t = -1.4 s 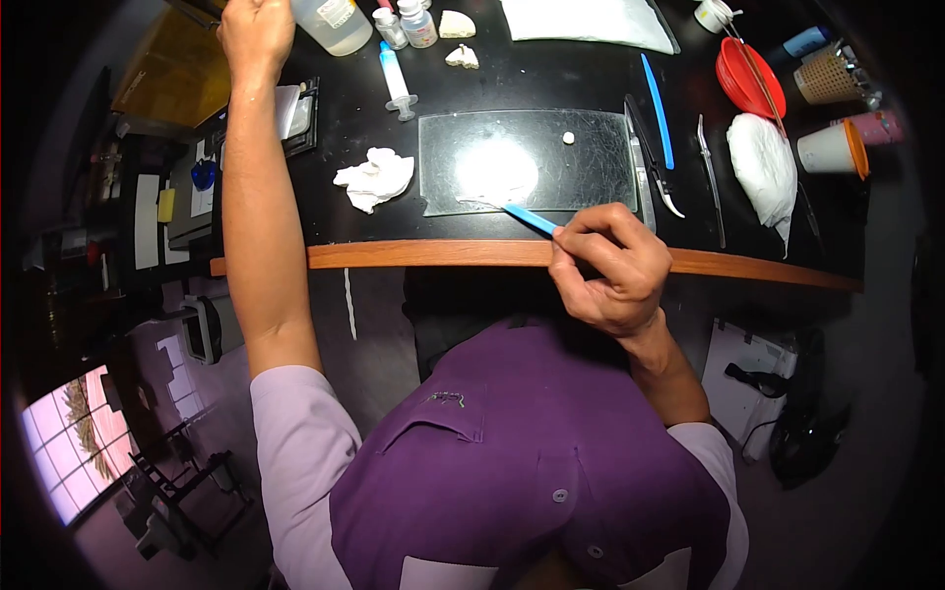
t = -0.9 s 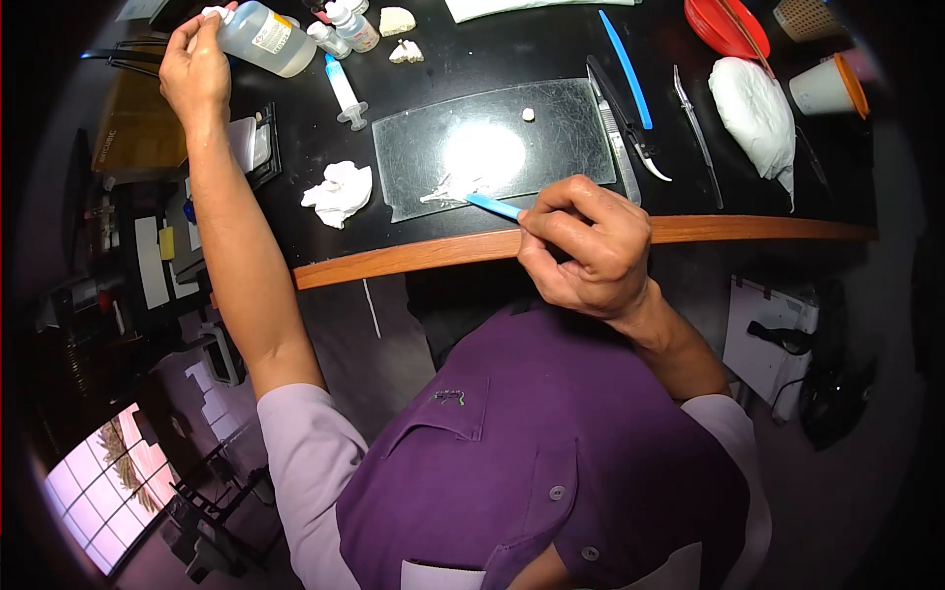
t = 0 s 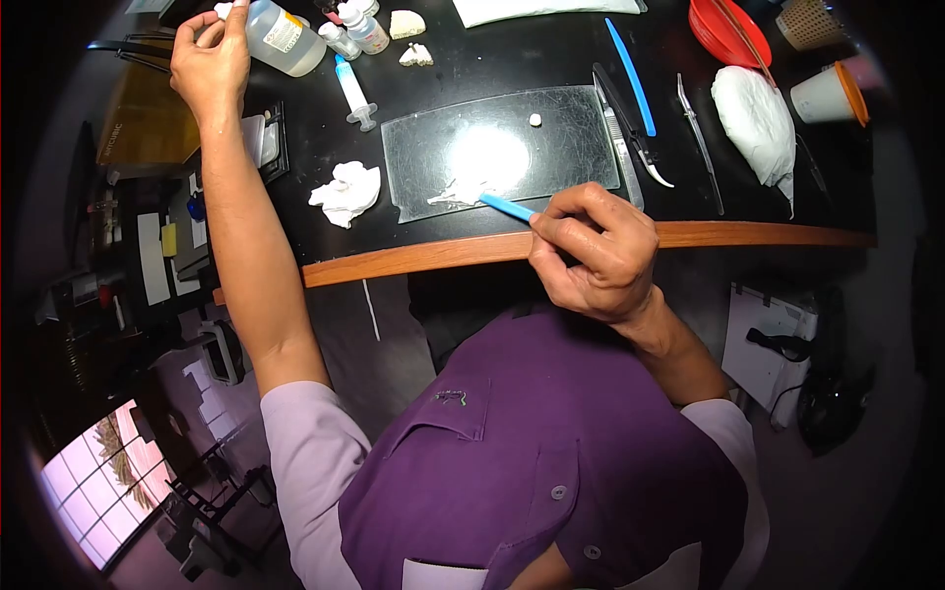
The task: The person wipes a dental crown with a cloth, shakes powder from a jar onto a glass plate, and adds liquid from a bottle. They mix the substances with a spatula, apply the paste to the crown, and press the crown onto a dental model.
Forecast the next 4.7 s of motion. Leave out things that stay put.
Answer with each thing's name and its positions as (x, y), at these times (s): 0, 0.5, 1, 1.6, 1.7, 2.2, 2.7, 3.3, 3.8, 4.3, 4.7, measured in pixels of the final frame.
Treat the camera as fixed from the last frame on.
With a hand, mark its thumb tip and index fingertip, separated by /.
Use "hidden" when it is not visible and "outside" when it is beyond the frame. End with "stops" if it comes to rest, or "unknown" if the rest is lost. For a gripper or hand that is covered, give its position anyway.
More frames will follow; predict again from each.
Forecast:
left hand: (243, 4)/(213, 21) (226, 16)/(217, 11) (307, 162)/(301, 134) (351, 204)/(343, 182) (351, 205)/(343, 184) (350, 205)/(345, 185) (354, 202)/(344, 185) (395, 208)/(360, 194) (397, 208)/(361, 196) unknown
right hand: (540, 230)/(546, 232) (545, 229)/(546, 226) (547, 222)/(549, 221) (544, 219)/(539, 219) (542, 226)/(535, 225) (543, 221)/(538, 221) (542, 219)/(541, 213) (539, 221)/(521, 204) (543, 225)/(520, 211) (547, 217)/(530, 194) (542, 218)/(525, 195)

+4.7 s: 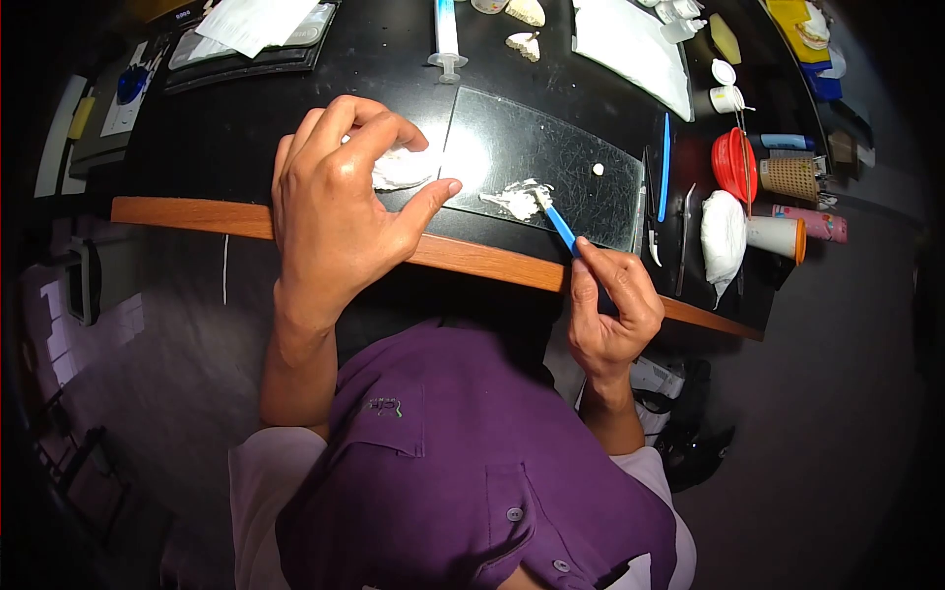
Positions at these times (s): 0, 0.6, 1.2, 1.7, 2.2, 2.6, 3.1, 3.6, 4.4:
light blue plastic mixing spatula: (563, 229) (547, 231) (571, 231) (452, 211) (425, 202) (438, 212) (605, 245) (687, 244) (676, 246)
crumpled white tissue: (400, 167) (400, 167) (400, 167) (372, 167) (383, 176) (391, 209) (313, 144) (382, 120) hidden
left hand: (438, 185)/(409, 151) (438, 185)/(412, 149) (419, 184)/(412, 137) (362, 194)/(358, 158) (389, 192)/(416, 161) (396, 201)/(409, 192) (314, 153)/(323, 145) (375, 128)/(387, 114) (487, 70)/(505, 50)
right hand: (578, 259)/(581, 236) (567, 275)/(563, 243) (582, 265)/(590, 244) (474, 250)/(477, 224) (464, 238)/(445, 223) (485, 251)/(468, 236) (627, 289)/(633, 280) (697, 277)/(702, 268) (695, 265)/(705, 256)

